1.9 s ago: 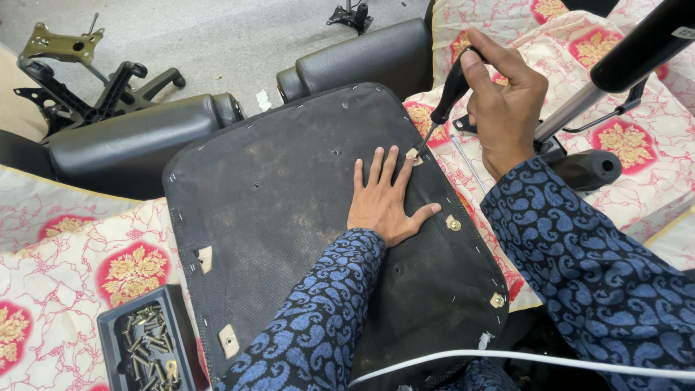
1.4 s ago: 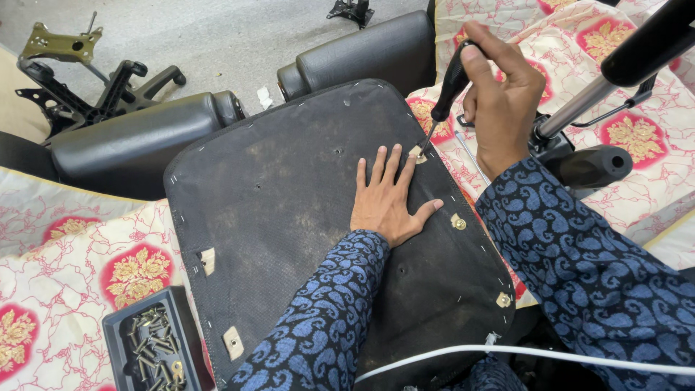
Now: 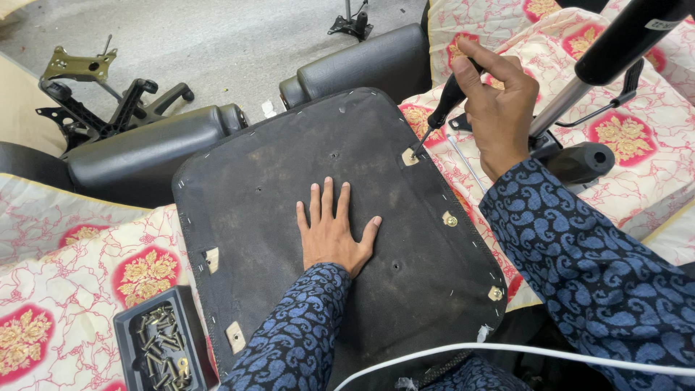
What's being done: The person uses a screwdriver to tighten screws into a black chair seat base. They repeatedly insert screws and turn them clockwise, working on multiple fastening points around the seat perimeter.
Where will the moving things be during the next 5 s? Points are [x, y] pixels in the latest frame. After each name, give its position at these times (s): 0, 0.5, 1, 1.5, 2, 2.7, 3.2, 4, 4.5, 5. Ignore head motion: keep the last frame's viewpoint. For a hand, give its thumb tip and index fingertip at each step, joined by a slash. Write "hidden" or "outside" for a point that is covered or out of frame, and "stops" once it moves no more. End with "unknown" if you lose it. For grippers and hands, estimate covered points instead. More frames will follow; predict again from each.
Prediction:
right hand: [454, 60]/[460, 44] [455, 59]/[459, 43] [463, 62]/[470, 44] [463, 57]/[462, 45] [464, 62]/[466, 49] [470, 66]/[461, 50] [484, 69]/[471, 53] [464, 64]/[465, 40] [451, 63]/[454, 38] [460, 58]/[457, 41]

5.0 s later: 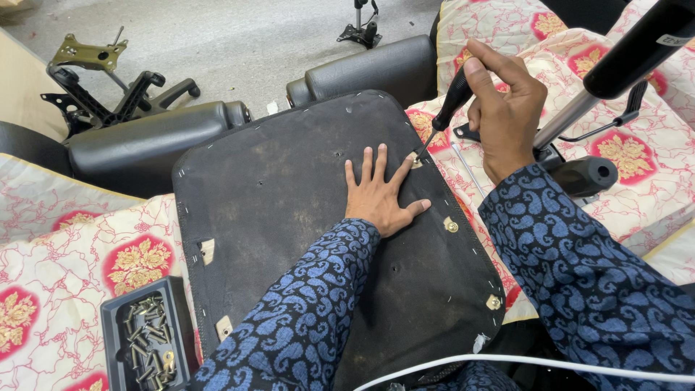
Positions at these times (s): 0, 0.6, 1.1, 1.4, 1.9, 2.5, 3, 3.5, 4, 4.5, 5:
right hand: [469, 66]/[467, 49] [484, 69]/[472, 46] [494, 72]/[480, 55] [479, 71]/[479, 56] [488, 74]/[487, 56] [501, 82]/[487, 59] [497, 76]/[483, 58] [492, 75]/[483, 65] [494, 75]/[482, 64] [500, 74]/[486, 60] [498, 78]/[488, 63]

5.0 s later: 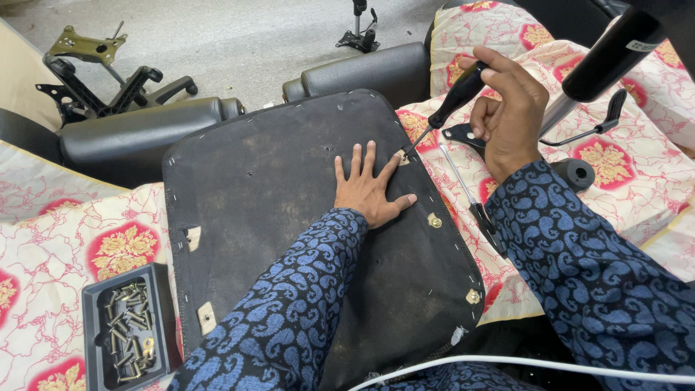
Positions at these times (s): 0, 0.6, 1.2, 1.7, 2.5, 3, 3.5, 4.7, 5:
left hand: [415, 200]/[398, 154] [415, 198]/[398, 152] [415, 198]/[398, 151] [416, 198]/[398, 151] [407, 191]/[384, 140] [407, 186]/[392, 141] [403, 207]/[400, 151] [400, 211]/[392, 148] [401, 211]/[392, 149]
right hand: [484, 71]/[475, 57] [486, 70]/[473, 54] [499, 45]/[467, 49] [460, 40]/[437, 58] [442, 57]/[447, 55] [451, 62]/[447, 51] [460, 67]/[450, 55] [451, 57]/[458, 46] [465, 62]/[456, 52]

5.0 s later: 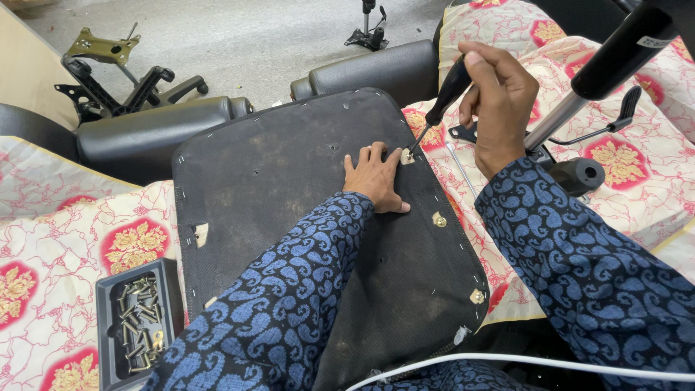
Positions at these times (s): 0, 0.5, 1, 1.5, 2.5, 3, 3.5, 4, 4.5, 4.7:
right hand: [471, 62]/[462, 52] [461, 58]/[459, 50] [455, 60]/[456, 51] [456, 60]/[456, 53] [458, 57]/[460, 47] [460, 61]/[463, 56] [464, 61]/[463, 47] [463, 64]/[463, 53] [470, 60]/[467, 53] [478, 66]/[465, 43]

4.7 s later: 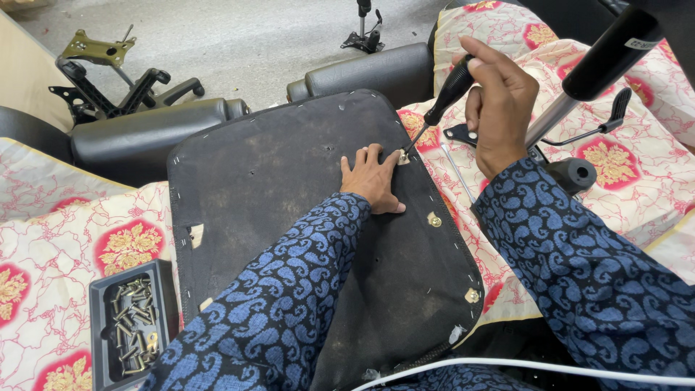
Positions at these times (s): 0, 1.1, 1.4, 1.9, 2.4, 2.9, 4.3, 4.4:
right hand: [473, 66]/[461, 44] [480, 63]/[468, 45] [475, 61]/[470, 37] [476, 57]/[479, 34] [480, 60]/[478, 39] [488, 65]/[480, 37] [488, 70]/[486, 44] [491, 67]/[485, 44]

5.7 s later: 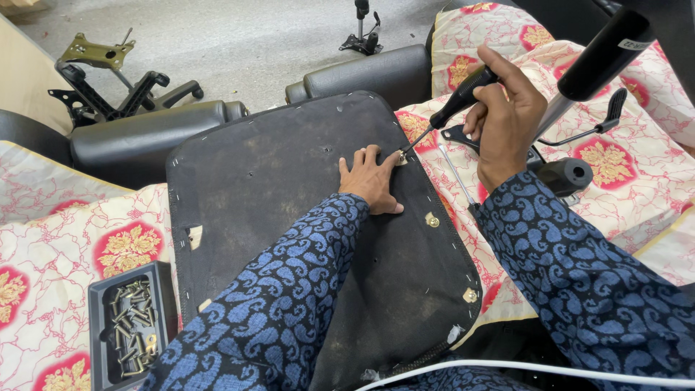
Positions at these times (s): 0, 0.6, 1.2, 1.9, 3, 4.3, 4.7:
black-handled screwdriver: [450, 110] [397, 161] [365, 215] [376, 223] stops
small brass T-nut: [402, 155] [368, 153] [331, 151] [401, 154] [406, 150] stops
left hand: [400, 213]/[398, 154] [349, 167]/[340, 135] [347, 180]/[332, 153] [406, 205]/[392, 146] stops
right hand: [480, 85]/[476, 49] [421, 169]/[423, 156] [374, 276]/[363, 266] [401, 151]/[407, 148] [402, 153]/[399, 141] stops

